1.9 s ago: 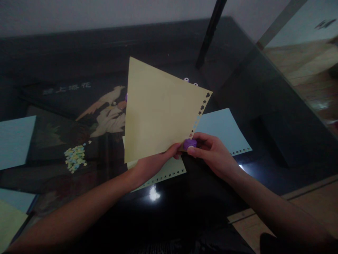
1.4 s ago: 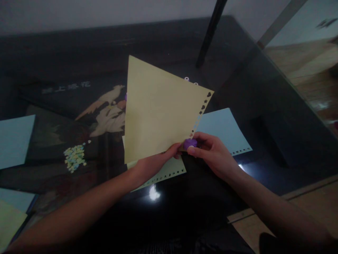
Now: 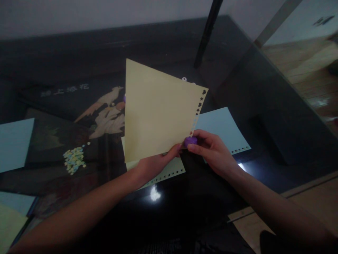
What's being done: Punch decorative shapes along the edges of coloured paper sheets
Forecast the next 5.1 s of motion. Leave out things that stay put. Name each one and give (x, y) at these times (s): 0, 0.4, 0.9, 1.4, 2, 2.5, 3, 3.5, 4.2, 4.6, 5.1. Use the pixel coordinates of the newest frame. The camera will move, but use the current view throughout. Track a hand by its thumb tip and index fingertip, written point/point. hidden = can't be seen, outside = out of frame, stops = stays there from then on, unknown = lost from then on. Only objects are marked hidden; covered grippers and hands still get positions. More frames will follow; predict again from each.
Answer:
yellow paper sheet: (158, 114) (158, 111) (154, 107) (152, 106) (155, 106) (148, 101) (148, 102) (149, 102) (138, 92) (142, 95) (155, 99)
purple craft punch: (191, 143) (188, 143) (190, 140) (198, 134) (201, 133) (202, 132) (192, 139) (192, 138) (217, 105) (190, 103) hidden
left hand: (180, 146)/(177, 159) (175, 142)/(175, 154) (171, 138)/(172, 153) (170, 136)/(172, 153) (171, 134)/(176, 142) (166, 129)/(170, 137) (163, 129)/(167, 138) (164, 128)/(168, 135) (158, 118)/(160, 118) (157, 119)/(159, 120) (165, 126)/(167, 126)
right hand: (187, 147)/(186, 140) (184, 150)/(183, 138) (187, 144)/(184, 135) (202, 127)/(191, 134) (206, 125)/(195, 139) (207, 126)/(196, 133) (200, 133)/(189, 136) (200, 133)/(189, 135) (210, 110)/(211, 97) (187, 106)/(185, 102) (193, 98)/(189, 92)

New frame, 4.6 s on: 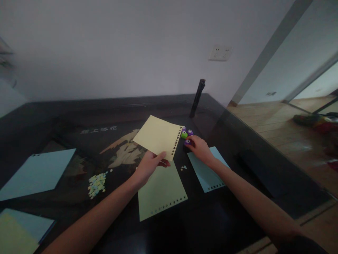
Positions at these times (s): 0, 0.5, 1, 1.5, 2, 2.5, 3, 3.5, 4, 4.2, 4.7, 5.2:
yellow paper sheet: (160, 137) (167, 139) (173, 145) (173, 142) (181, 149) (217, 157) (214, 166) stops
left hand: (168, 152)/(168, 153) (172, 157)/(173, 158) (169, 162)/(172, 159) (160, 150)/(162, 149) (159, 142)/(159, 139) (191, 143)/(193, 143) (191, 155)/(193, 153) stops
right hand: (186, 145)/(184, 141) (190, 139)/(187, 135) (186, 144)/(184, 142) (189, 145)/(188, 143) (198, 151)/(197, 149) (233, 157)/(230, 148) (228, 167)/(228, 161) (227, 168)/(226, 162) (226, 168)/(225, 162) (226, 168)/(225, 162) (227, 169)/(225, 160) (228, 167)/(225, 163)

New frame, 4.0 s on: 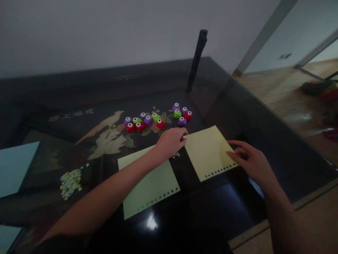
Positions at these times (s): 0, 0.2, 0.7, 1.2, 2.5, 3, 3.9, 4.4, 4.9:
pale green paper sheet: (147, 180) (147, 180) (147, 180) (147, 180) (151, 173) (151, 170) (146, 164) (147, 153) (147, 150)
left hand: (184, 139)/(188, 138) (184, 140)/(187, 138) (185, 140)/(188, 135) (185, 139)/(188, 136) (135, 171)/(131, 151) (135, 171)/(132, 150) (129, 163)/(132, 158) (125, 160)/(133, 157) (123, 159)/(130, 155)
right hand: (227, 152)/(226, 144) (227, 152)/(226, 144) (228, 152)/(226, 142) (229, 151)/(226, 145) (161, 156)/(156, 140) (161, 157)/(156, 143) (162, 141)/(167, 140) (164, 135)/(166, 131) (158, 155)/(158, 151)

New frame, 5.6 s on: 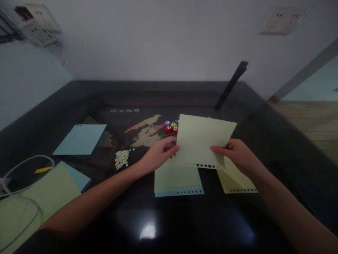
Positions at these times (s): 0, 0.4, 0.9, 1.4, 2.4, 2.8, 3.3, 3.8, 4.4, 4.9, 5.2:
pale green paper sheet: (203, 141) (226, 142) (232, 140) (238, 137) (247, 138) (247, 139) (249, 138) (249, 139) (240, 143) (237, 145) (237, 145)
red craft punch: (168, 129) (168, 129) (165, 124) (191, 143) (205, 153) stops
left hand: (179, 147)/(182, 145) (168, 131)/(169, 125) (168, 127)/(165, 121) (200, 149)/(197, 141) (210, 161)/(208, 155) (211, 162)/(207, 154) (211, 162)/(206, 154) (211, 162)/(207, 154) stops
right hand: (210, 149)/(209, 147) (231, 151)/(230, 152) (235, 149)/(234, 151) (241, 151)/(239, 149) (244, 155)/(246, 154) (244, 156)/(245, 154) (244, 156)/(246, 155) (244, 157)/(246, 155) (242, 158)/(243, 158) stops

